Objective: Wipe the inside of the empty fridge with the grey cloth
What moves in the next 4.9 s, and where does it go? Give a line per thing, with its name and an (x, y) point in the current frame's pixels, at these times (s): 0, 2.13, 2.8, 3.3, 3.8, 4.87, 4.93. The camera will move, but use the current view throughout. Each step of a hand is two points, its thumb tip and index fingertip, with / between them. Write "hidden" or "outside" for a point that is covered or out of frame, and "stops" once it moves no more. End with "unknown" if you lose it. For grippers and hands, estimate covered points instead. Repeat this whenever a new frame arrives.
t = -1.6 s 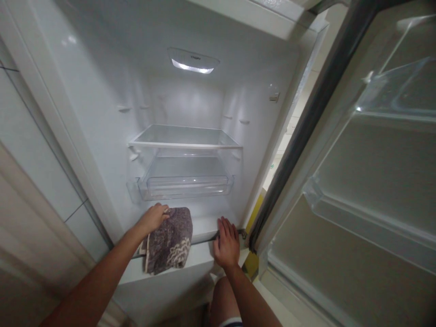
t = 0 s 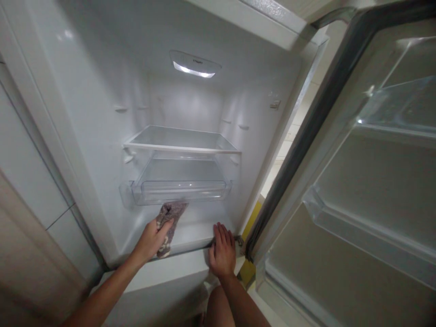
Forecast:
grey patterned cloth: (168, 224) hidden hidden hidden hidden (142, 205) (144, 205)

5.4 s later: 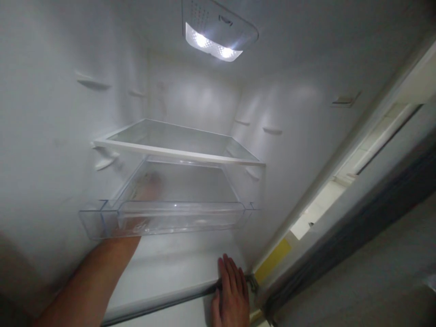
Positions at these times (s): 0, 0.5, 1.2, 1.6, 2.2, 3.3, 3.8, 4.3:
grey patterned cloth: (140, 233) (156, 240) (159, 263) (171, 291) (183, 295) (211, 242) (176, 240) (133, 237)
right hand: (220, 290)/(221, 259) (219, 290)/(219, 261) (162, 252)/(175, 233) (173, 281)/(185, 257) (201, 280)/(204, 264) (190, 243)/(205, 225) unknown

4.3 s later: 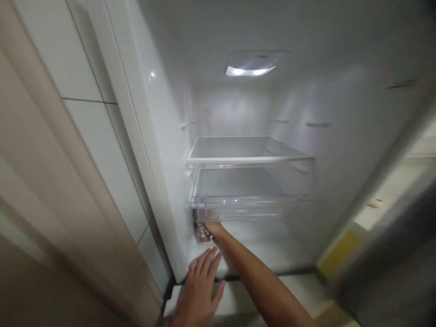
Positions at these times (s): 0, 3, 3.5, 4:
grey patterned cloth: (205, 225) (194, 245) (200, 244) (290, 232)
right hand: (194, 215)/(194, 213) (194, 253)/(194, 227) (201, 243)/(196, 225) (276, 234)/(271, 229)

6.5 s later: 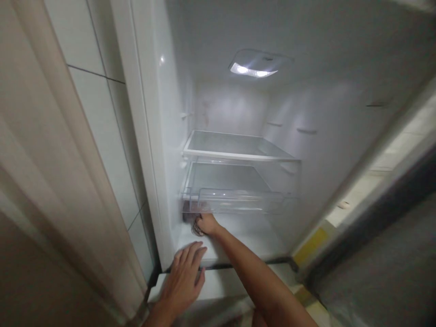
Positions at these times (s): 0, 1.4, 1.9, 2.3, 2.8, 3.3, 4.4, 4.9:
grey patterned cloth: (196, 216) hidden hidden hidden (247, 226) (215, 226) (251, 215) (224, 215)

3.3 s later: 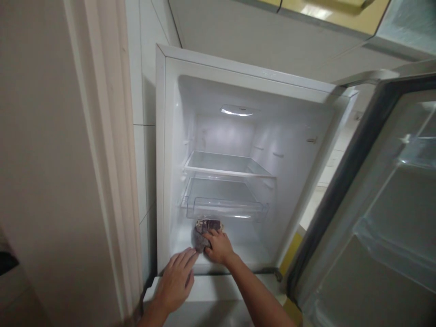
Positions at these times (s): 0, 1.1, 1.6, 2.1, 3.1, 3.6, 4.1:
grey patterned cloth: (207, 233) (240, 225) (216, 225) (190, 224) (246, 230) (219, 231) (189, 233)
right hand: (206, 248)/(203, 234) (230, 219)/(230, 216) unknown

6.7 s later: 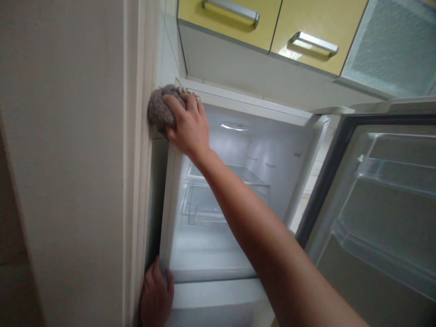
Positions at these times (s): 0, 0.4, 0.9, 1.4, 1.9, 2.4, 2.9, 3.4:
grey patterned cloth: (170, 107) (158, 251) (201, 279) (194, 269) (240, 250) (217, 251) (238, 267) (242, 250)
left hand: (167, 272)/(155, 257) (161, 283)/(161, 278) (162, 276)/(157, 260) (168, 272)/(155, 261) (164, 275)/(155, 263) stops
right hand: (171, 120)/(166, 96) (150, 271)/(150, 252) (202, 291)/(197, 281) (181, 292)/(182, 272) (232, 246)/(232, 237) (212, 253)/(209, 243) (231, 278)/(227, 259) (227, 253)/(231, 240)

